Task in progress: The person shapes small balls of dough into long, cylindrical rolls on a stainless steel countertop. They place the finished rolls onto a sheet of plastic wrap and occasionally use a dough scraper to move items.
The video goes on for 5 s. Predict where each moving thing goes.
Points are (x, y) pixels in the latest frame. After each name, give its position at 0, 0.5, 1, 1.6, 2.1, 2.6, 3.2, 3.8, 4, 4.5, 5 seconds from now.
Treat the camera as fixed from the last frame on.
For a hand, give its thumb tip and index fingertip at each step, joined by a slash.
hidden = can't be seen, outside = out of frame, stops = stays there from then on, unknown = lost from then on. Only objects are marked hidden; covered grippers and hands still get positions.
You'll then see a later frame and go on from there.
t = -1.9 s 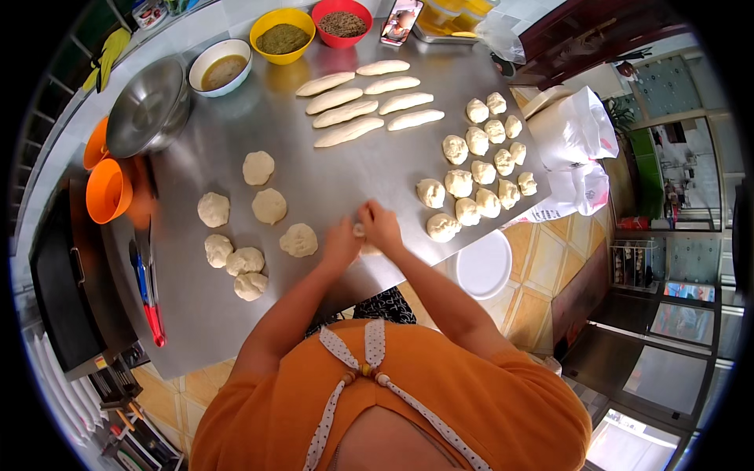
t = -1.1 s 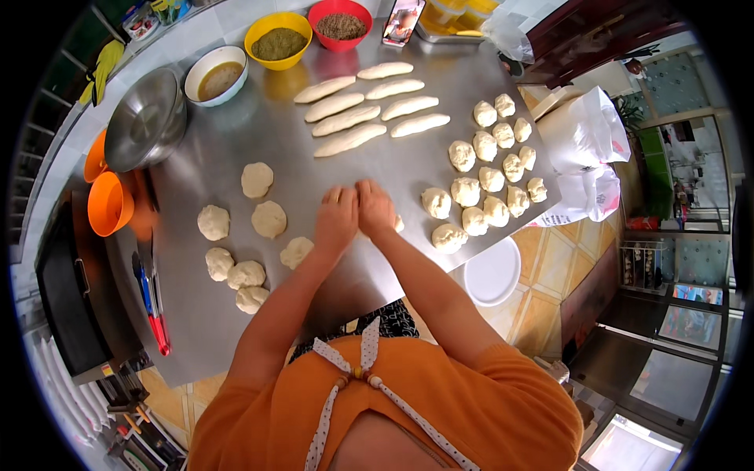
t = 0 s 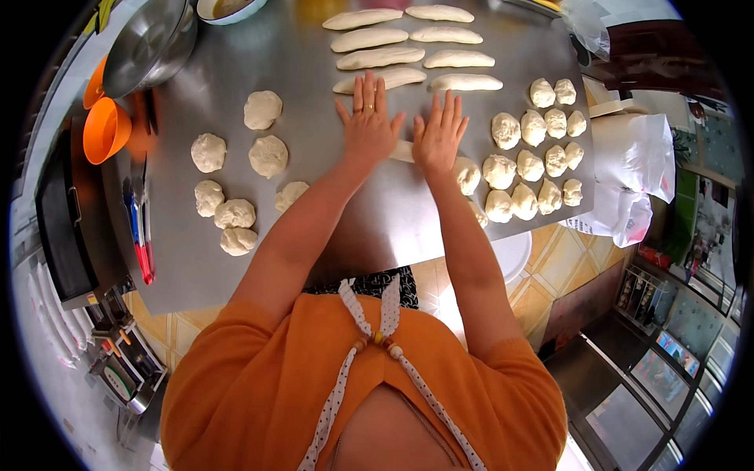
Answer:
dough piece: (401, 151) (384, 105) stops
dough piece: (467, 177) (467, 177) (428, 183) (396, 185) (404, 174) (424, 159) (421, 152) (473, 103) stops
dough piece: (505, 131) (505, 131) (505, 131) (505, 131) (505, 131) (505, 131) (505, 131) (505, 131) (514, 128) (382, 231) (374, 213)
left hand: (402, 119)/(388, 86) (366, 116)/(380, 95) (359, 196)/(366, 166) (384, 169)/(378, 158) (383, 136)/(384, 124) (425, 119)/(425, 87) (414, 138)/(417, 104) (446, 114)/(464, 99) (439, 133)/(458, 112) (375, 233)/(377, 201) (379, 213)/(370, 208)
right hand: (413, 123)/(434, 98) (407, 109)/(398, 92) (423, 191)/(423, 167) (388, 130)/(398, 127) (389, 131)/(396, 120) (429, 118)/(450, 97) (428, 126)/(449, 105) (484, 122)/(492, 99) (504, 129)/(520, 116) (388, 220)/(387, 205) (387, 177)/(390, 182)

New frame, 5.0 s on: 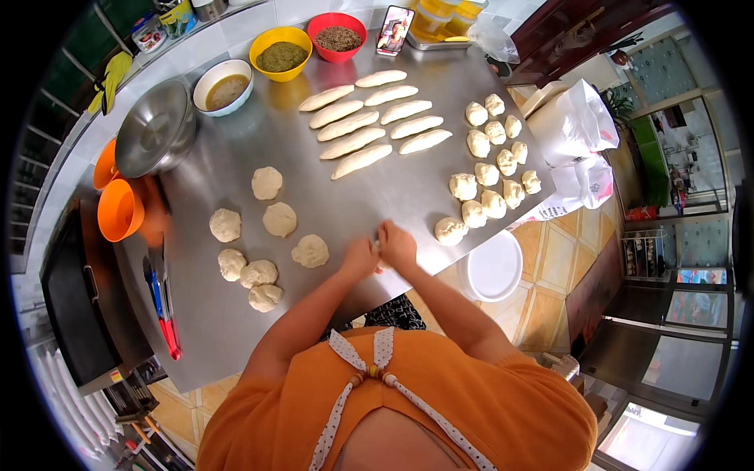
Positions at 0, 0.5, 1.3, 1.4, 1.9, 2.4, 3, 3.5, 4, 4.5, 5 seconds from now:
dough piece: (378, 248) (379, 248) (399, 202) (399, 204) (394, 206) (374, 175) stops
dough piece: (450, 231) (450, 231) (450, 231) (450, 231) (450, 231) (432, 239) (411, 247) (413, 232) (398, 241) (408, 230) (419, 217)
left hand: (382, 252)/(373, 250) (372, 258)/(373, 253) (399, 174)/(385, 148) (396, 181)/(383, 155) (389, 202)/(386, 178) (357, 192)/(361, 178) (400, 263)/(402, 239) (413, 239)/(399, 224) (393, 243)/(395, 237) (432, 209)/(435, 192) (426, 193)/(420, 164)
right hand: (381, 221)/(384, 224) (380, 230)/(384, 231) (402, 174)/(413, 155) (402, 183)/(412, 163) (396, 197)/(408, 174) (390, 178)/(385, 160) (416, 241)/(416, 226) (414, 202)/(412, 209) (402, 217)/(404, 218) (408, 209)/(420, 190) (426, 191)/(430, 170)

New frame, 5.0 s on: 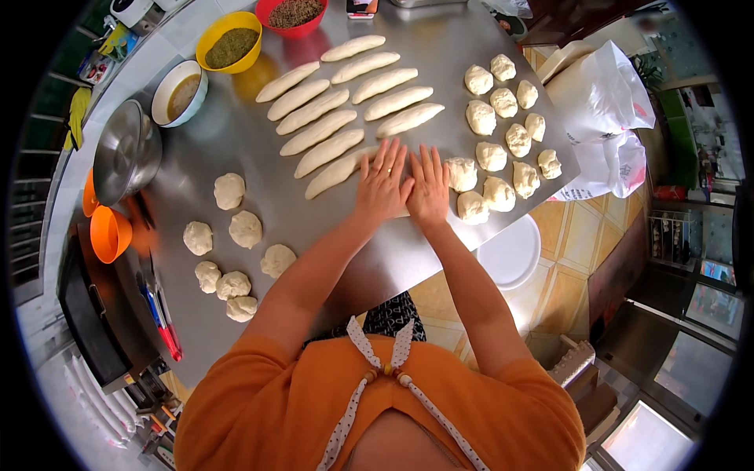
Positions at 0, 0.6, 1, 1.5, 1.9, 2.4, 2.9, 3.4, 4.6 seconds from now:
dough piece: (403, 211) (397, 229) (415, 144) (410, 146) (423, 141) stops
clear plastic sheet: (509, 6) (509, 6) (509, 6) (509, 6) (509, 6) outside (422, 86) (382, 167) (335, 204)
left hand: (410, 182)/(400, 148) (388, 236)/(400, 215) (401, 163)/(414, 147) (392, 161)/(387, 129) (423, 169)/(425, 134) (428, 165)/(428, 130) (377, 147)/(356, 121) (276, 179)/(273, 174) (217, 148)/(219, 139)
right hand: (410, 179)/(414, 153) (412, 226)/(409, 203) (436, 144)/(424, 131) (415, 148)/(417, 121) (492, 12)/(497, 6) outside (485, 134)/(494, 129) (478, 194)/(486, 177) (412, 199)/(428, 178)

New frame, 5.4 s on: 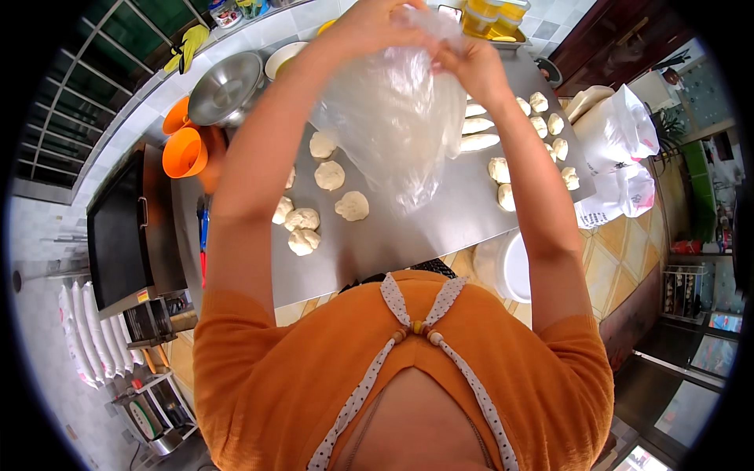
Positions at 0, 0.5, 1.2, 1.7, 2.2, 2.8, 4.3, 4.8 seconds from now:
dough piece: (500, 170) (500, 170) (500, 170) (500, 170) (500, 170) (500, 170) (500, 170) (510, 157)
clear plastic sheet: (391, 112) (406, 91) (428, 112) (427, 120) (427, 123) (429, 124) (429, 118) (429, 118)
left hand: (412, 30)/(408, 26) (346, 46)/(337, 53) (423, 91)/(419, 66) (407, 104)/(399, 83) (356, 96)/(339, 94) (354, 102)/(351, 105) (406, 181)/(403, 152) (416, 202)/(415, 168)
right hand: (433, 55)/(438, 46) (464, 96)/(467, 88) (458, 102)/(462, 88) (436, 68)/(435, 66) (458, 70)/(464, 72) (485, 130)/(490, 131) (488, 148)/(500, 123) (505, 165)/(512, 153)

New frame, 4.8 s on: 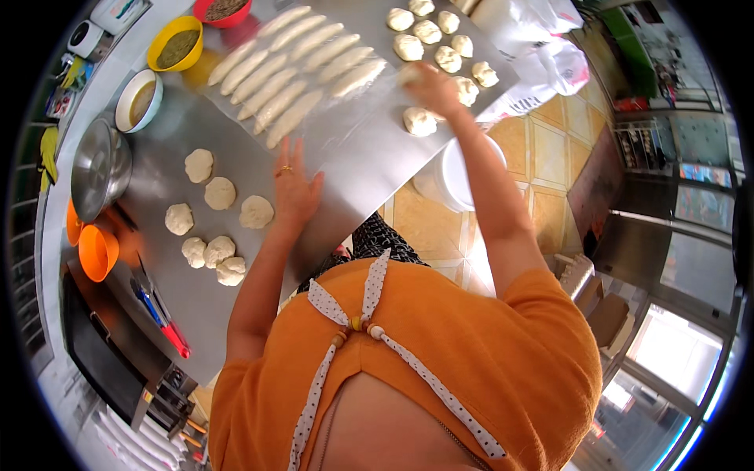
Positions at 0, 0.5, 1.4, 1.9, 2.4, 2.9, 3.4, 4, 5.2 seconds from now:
dough piece: (411, 78) (352, 178) (369, 163) (371, 176) (376, 168) (380, 161) (385, 154) (377, 145) (378, 158)
left hand: (321, 173)/(303, 139) (366, 186)/(360, 168) (366, 172)/(357, 162) (375, 171)/(363, 166) (380, 134)/(380, 121) (398, 122)/(389, 94) (387, 139)/(378, 112) (390, 125)/(387, 114) (376, 161)/(370, 133)
right hand: (408, 89)/(412, 72) (367, 156)/(370, 155) (366, 129)/(370, 130) (360, 129)/(365, 131) (369, 138)/(374, 134) (380, 126)/(389, 102) (391, 146)/(395, 126) (388, 118)/(389, 108) (387, 158)/(387, 135)

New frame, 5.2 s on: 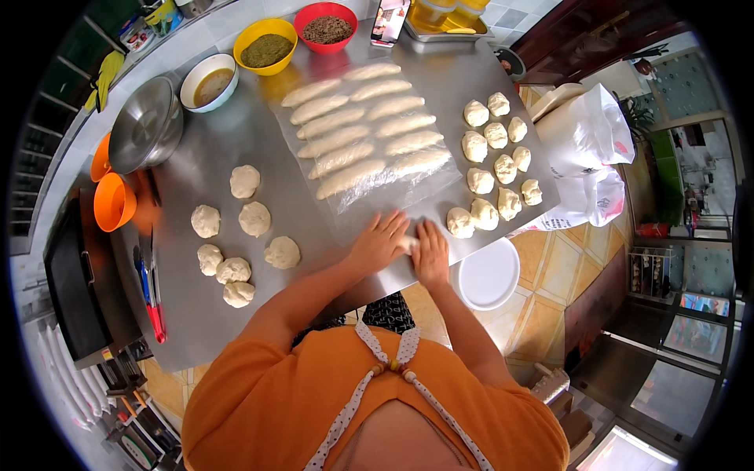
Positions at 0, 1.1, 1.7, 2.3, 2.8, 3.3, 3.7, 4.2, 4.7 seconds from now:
dough piece: (408, 245) (432, 69) (433, 62) (436, 71) (376, 262) (390, 256) (380, 263) (437, 69) (438, 62)
left hand: (404, 246)/(408, 218) (426, 77)/(423, 62) (407, 84)/(399, 63) (436, 86)/(435, 76) (371, 265)/(381, 249) (390, 242)/(387, 211) (357, 270)/(368, 253) (414, 79)/(414, 71) (409, 117)/(409, 87)
right hand: (415, 246)/(422, 224) (428, 71)/(430, 59) (458, 113)/(460, 91) (460, 119)/(470, 97) (387, 262)/(379, 238) (396, 239)/(410, 216) (407, 259)/(403, 247) (452, 74)/(445, 67) (462, 120)/(464, 106)

